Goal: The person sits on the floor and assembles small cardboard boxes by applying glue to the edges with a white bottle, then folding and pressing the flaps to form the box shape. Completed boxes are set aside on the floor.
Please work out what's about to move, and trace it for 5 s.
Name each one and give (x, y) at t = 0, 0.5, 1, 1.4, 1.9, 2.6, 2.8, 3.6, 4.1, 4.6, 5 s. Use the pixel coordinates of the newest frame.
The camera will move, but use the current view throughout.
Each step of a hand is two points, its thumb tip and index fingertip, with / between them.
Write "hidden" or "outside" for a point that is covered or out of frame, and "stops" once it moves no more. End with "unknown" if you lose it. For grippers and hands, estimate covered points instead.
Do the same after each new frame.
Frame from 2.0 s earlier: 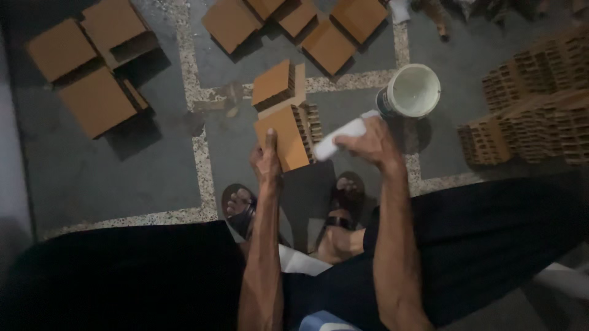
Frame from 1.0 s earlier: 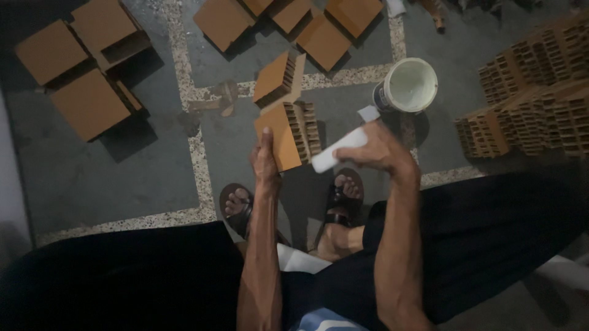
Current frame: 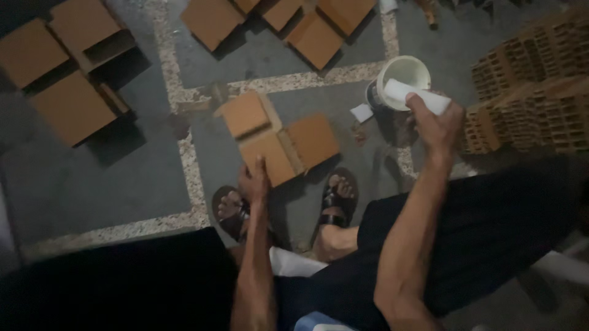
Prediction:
white foam glue applicator: (417, 97) (404, 85) (409, 97) (341, 119) (316, 131) (309, 135) (307, 135) (309, 142) (305, 119) (299, 104) (310, 114)
three-panel honeycomb cardboard piece: (276, 143) (275, 150) (279, 148) (282, 147) (295, 150) (287, 144) (288, 145) (288, 149) stops
left hand: (260, 157)/(256, 158) (251, 143)/(218, 142) (258, 138)/(229, 135) (257, 136)/(222, 116) (262, 137)/(251, 134) (258, 130)/(249, 118) (265, 132)/(254, 120) (266, 137)/(256, 122) (268, 137)/(259, 124) stops
right hand: (411, 98)/(419, 95) (392, 90)/(411, 83) (411, 92)/(415, 99) (349, 115)/(345, 118) (324, 128)/(316, 128) (305, 139)/(310, 128) (300, 135)/(308, 126) (304, 144)/(315, 136) (299, 123)/(307, 118) (296, 108)/(303, 105) (306, 119)/(312, 112)

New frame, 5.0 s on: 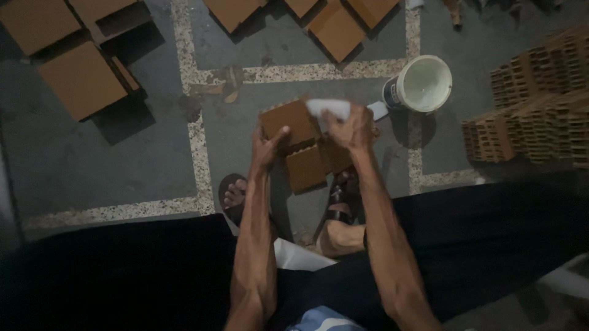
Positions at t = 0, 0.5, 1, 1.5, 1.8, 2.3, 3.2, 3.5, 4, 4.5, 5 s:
white foam glue applicator: (330, 109) (330, 125) (329, 114) (326, 141) (330, 136) (321, 105) (324, 128) (337, 112) (337, 138) (336, 142) (330, 139)
three-panel honeycomb cardboard piece: (308, 143) (308, 141) (307, 143) (308, 145) (307, 145) (308, 149) stops
left hand: (287, 131)/(277, 116) (285, 130)/(276, 115) (284, 131)/(277, 119) (278, 132)/(275, 123) (277, 132)/(274, 123) (280, 134)/(279, 125) (284, 136)/(283, 125) stops
right hand: (326, 114)/(331, 107) (325, 130)/(334, 126) (323, 119)/(329, 116) (325, 146)/(327, 136) (328, 139)/(337, 126) (319, 112)/(328, 105) (328, 140)/(322, 128) (346, 125)/(343, 109) (348, 145)/(345, 130) (349, 149)/(351, 128) (343, 142)/(334, 135)

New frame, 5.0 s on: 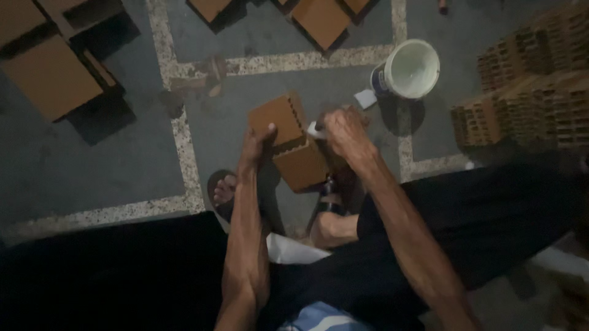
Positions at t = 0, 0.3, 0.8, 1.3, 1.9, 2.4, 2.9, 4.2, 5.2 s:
white foam glue applicator: (319, 130) (318, 127) (316, 127) (326, 118) (324, 91) (331, 125) (442, 71) (428, 72) (335, 104)
three-panel honeycomb cardboard piece: (299, 142) (299, 141) (299, 138) (301, 144) (305, 145) (305, 143) (258, 95) (284, 77) (288, 77)
left hand: (274, 125)/(273, 115) (274, 123)/(274, 117) (272, 124)/(271, 115) (276, 129)/(277, 115) (282, 127)/(282, 115) (280, 126)/(280, 115) (218, 114)/(226, 99) (259, 103)/(264, 89) (278, 102)/(285, 92)
right hand: (333, 132)/(324, 126) (334, 131)/(320, 123) (325, 135)/(319, 125) (326, 125)/(324, 108) (326, 97)/(327, 84) (332, 132)/(334, 119) (437, 75)/(458, 59) (440, 63)/(440, 69) (326, 109)/(339, 105)

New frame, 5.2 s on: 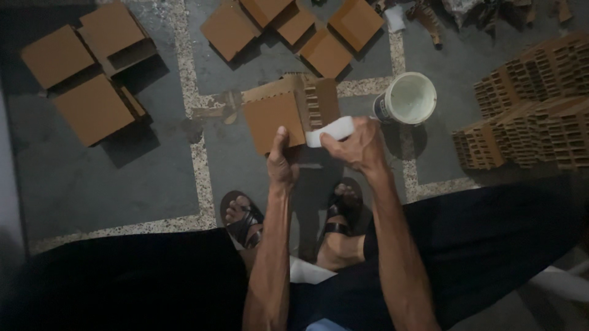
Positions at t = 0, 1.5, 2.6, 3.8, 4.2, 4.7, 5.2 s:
white foam glue applicator: (333, 132) (357, 119) (413, 100) (304, 162) (294, 138) (300, 152) (410, 103)
three-panel honeycomb cardboard piece: (291, 110) (300, 106) (283, 138) (286, 129) (284, 130) (286, 129) (291, 135)
left hand: (283, 132)/(289, 123) (284, 126)/(290, 112) (272, 168)/(246, 176) (275, 165)/(258, 174) (276, 166)/(261, 175) (277, 164)/(261, 174) (276, 167)/(255, 166)
right hand: (325, 136)/(337, 133) (353, 124)/(356, 119) (405, 101)/(420, 99) (297, 165)/(302, 158) (288, 137)/(294, 132) (294, 153)/(297, 144) (398, 101)/(411, 99)

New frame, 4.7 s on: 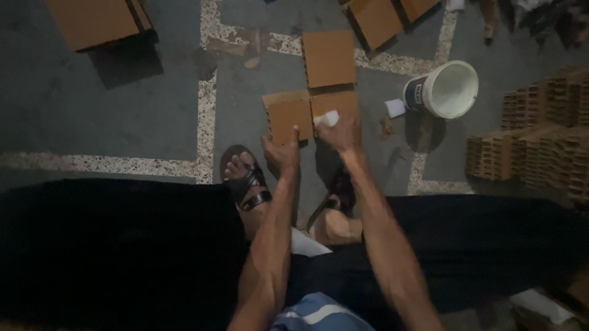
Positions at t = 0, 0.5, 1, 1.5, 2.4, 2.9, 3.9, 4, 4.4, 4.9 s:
white foam glue applicator: (328, 120) (458, 96) (458, 85) (468, 103) (343, 147) (341, 126) (342, 144) (345, 145) (359, 106) (348, 104)
three-panel honeycomb cardboard piece: (314, 90) (315, 98) (317, 107) (325, 112) stops
left hand: (295, 127)/(274, 133) (291, 129)/(267, 122) (284, 124)/(264, 107) (290, 94)/(291, 71) (284, 93)/(288, 68) stops
right hand: (321, 120)/(326, 110) (447, 92)/(459, 92) (447, 88)/(462, 88) (471, 99)/(468, 103) (334, 146)/(340, 146) (332, 126)/(339, 126) (334, 145)/(343, 140) (338, 149)/(345, 149) (351, 114)/(355, 99) (350, 109)/(341, 95)

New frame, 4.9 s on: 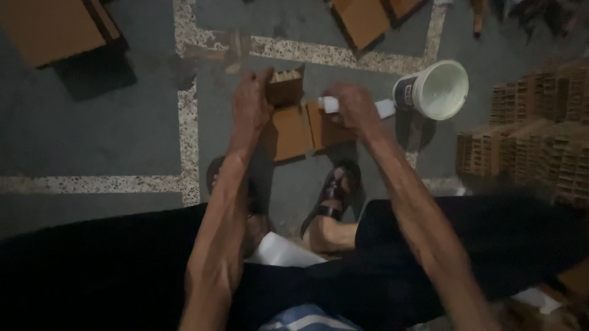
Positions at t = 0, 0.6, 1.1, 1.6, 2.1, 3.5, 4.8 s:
white foam glue applicator: (331, 105) (353, 92) (350, 98) (320, 108) (348, 98) (437, 86) (468, 94)
three-panel honeycomb cardboard piece: (305, 112) (304, 109) (304, 108) (302, 108) (304, 109) (285, 45) (276, 42)
three-panel honeycomb cardboard piece: (57, 20) (57, 20) (57, 20) (57, 20) (57, 20) (57, 20) (142, 75)
left hand: (264, 97)/(269, 68) (266, 100)/(268, 68) (266, 97)/(268, 65) (266, 93)/(270, 63) (266, 97)/(267, 65) (244, 78)/(227, 81) (159, 68)/(110, 76)
right hand: (334, 110)/(324, 95) (350, 103)/(348, 88) (352, 102)/(347, 91) (323, 112)/(313, 96) (346, 105)/(341, 92) (423, 93)/(438, 86) (472, 97)/(478, 97)

